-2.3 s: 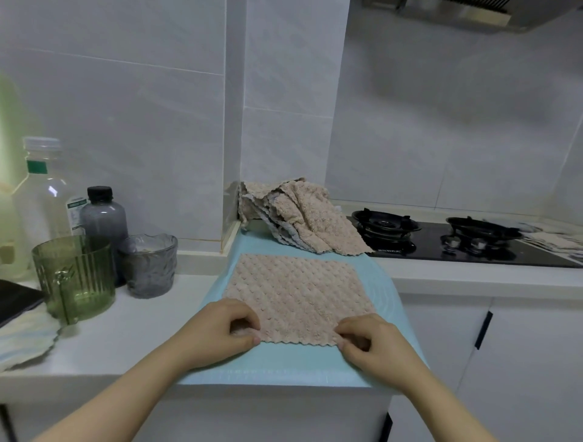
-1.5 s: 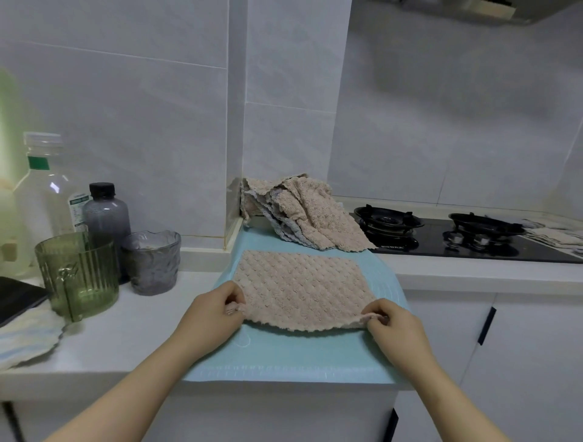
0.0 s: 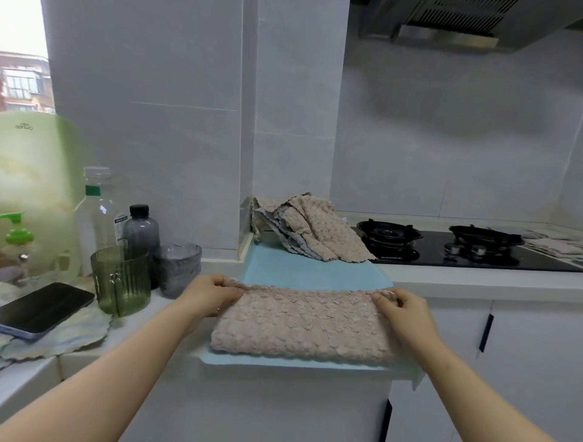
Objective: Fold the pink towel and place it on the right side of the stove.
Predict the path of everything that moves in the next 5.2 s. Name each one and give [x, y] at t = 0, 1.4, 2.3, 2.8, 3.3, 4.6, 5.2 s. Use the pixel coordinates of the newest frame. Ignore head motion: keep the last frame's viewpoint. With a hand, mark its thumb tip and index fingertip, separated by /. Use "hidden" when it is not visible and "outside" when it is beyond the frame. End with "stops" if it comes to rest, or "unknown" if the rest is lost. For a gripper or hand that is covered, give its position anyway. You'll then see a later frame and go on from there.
pink towel: [308, 323] [299, 316] [299, 319] [304, 304] [306, 307] [266, 303] [267, 308]
left hand: [243, 291]/[242, 293] [245, 278]/[247, 279] [243, 282]/[241, 282] [241, 274]/[247, 268] [304, 312]/[304, 293] [249, 270]/[251, 255] [256, 297]/[259, 283]
right hand: [372, 293]/[372, 302] [351, 294]/[355, 294] [355, 293]/[356, 299] [354, 268]/[362, 266] [354, 303]/[374, 306] [283, 274]/[281, 272] [270, 298]/[272, 288]

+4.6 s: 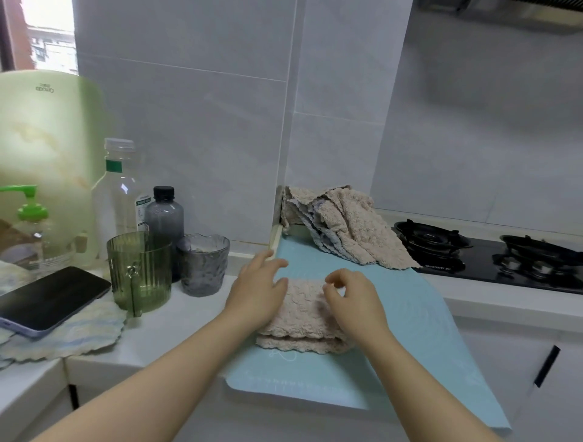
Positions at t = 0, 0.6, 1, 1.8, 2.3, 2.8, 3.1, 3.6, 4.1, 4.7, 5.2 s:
pink towel: [302, 314] [303, 318] [306, 318] [305, 280] [358, 266] outside outside outside outside outside outside
left hand: [284, 273]/[287, 255] [289, 305]/[292, 287] [288, 305]/[291, 288] [285, 332]/[268, 312] [330, 304]/[320, 301] [550, 302]/[523, 296] outside outside outside outside outside
right hand: [325, 282]/[322, 278] [306, 308]/[306, 294] [315, 312]/[309, 294] [316, 316]/[326, 298] [365, 315]/[362, 305] outside outside outside outside outside outside

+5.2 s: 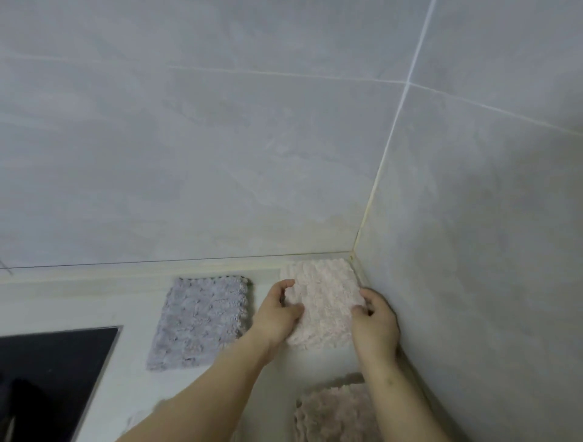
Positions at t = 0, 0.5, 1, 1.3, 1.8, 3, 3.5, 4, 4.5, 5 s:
pink towel: [322, 302] [319, 300] [318, 281] stops
left hand: [300, 306]/[297, 285] [295, 306]/[284, 280] outside unknown
right hand: [359, 309]/[360, 289] [343, 312]/[348, 291] outside unknown

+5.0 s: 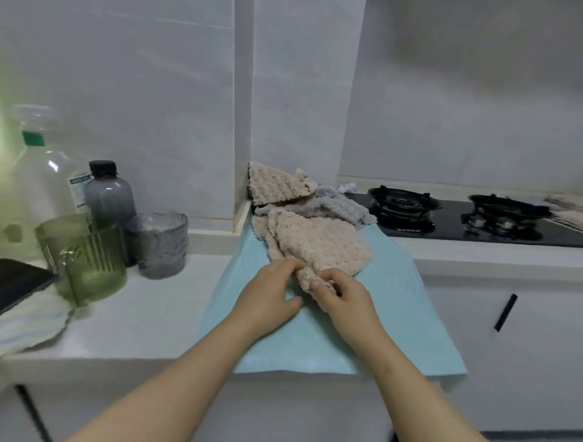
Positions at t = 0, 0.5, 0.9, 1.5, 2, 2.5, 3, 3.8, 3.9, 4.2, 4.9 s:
pink towel: [321, 246] [321, 256] [316, 274] [324, 269] [322, 263] [297, 304] [293, 311] [308, 306] [308, 303] [307, 302] [311, 296]
left hand: [304, 294]/[307, 265] [293, 276]/[299, 277] [307, 269]/[298, 267] [291, 271]/[281, 253] [264, 248]/[281, 243] [276, 281]/[271, 300] [251, 262]/[242, 259] [281, 275]/[280, 258] [284, 297]/[288, 279] [264, 369]/[277, 312] [229, 321]/[252, 316]
right hand: [310, 279]/[308, 287] [313, 281]/[307, 291] [317, 287]/[309, 275] [337, 271]/[335, 259] [343, 276]/[339, 261] [350, 322]/[341, 323] [340, 278]/[336, 280] [336, 278]/[335, 260] [336, 293]/[334, 267] [354, 361]/[360, 330] [393, 361]/[371, 347]

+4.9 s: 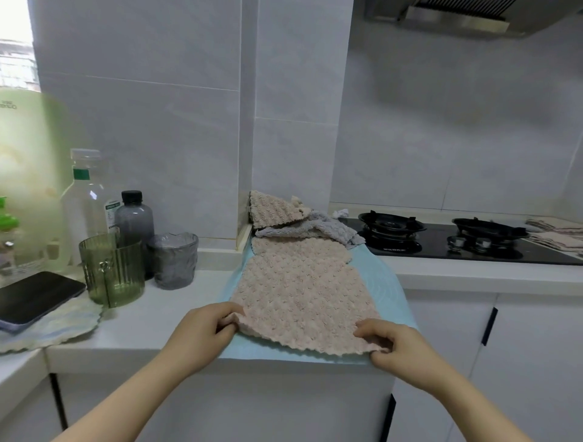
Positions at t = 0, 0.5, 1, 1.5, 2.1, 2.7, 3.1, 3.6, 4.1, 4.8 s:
pink towel: [302, 303] [312, 319] [314, 298] [310, 303] [311, 295] [319, 287] [317, 290] [283, 276] [278, 285] [280, 290]
left hand: [232, 320]/[251, 315] [248, 322]/[244, 326] [259, 255]/[254, 265] [255, 270]/[263, 261] [255, 256]/[255, 258] [297, 274]/[299, 255] [304, 305]/[315, 292] [248, 237]/[257, 242] [262, 273]/[266, 264] [271, 283]/[274, 269]
right hand: [370, 354]/[350, 340] [383, 342]/[405, 348] [369, 272]/[373, 286] [360, 281]/[360, 279] [362, 266]/[364, 267] [359, 277]/[374, 263] [366, 284]/[365, 266] [289, 240]/[288, 215] [285, 281]/[284, 273] [286, 281]/[284, 271]

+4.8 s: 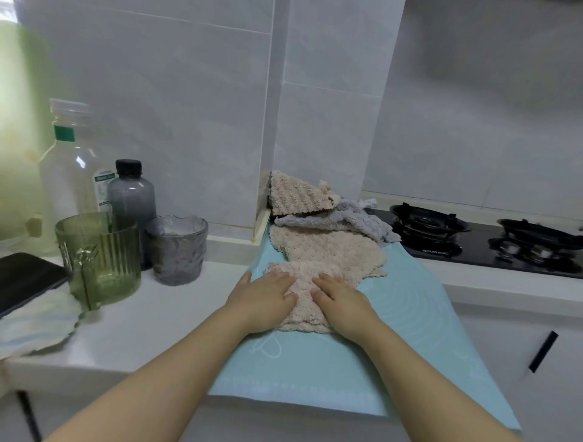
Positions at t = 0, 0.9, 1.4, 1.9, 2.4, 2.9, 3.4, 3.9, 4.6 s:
pink towel: [304, 296] [305, 293] [351, 269] outside outside outside outside [582, 222] [571, 223]
left hand: [295, 288]/[298, 269] [291, 290]/[266, 259] [335, 259]/[331, 262] outside/[577, 279] outside outside outside [578, 217]/[569, 217] [563, 223]/[554, 222]
right hand: [313, 286]/[310, 272] [318, 286]/[332, 296] [376, 267]/[379, 277] outside outside outside outside outside outside/[582, 221]

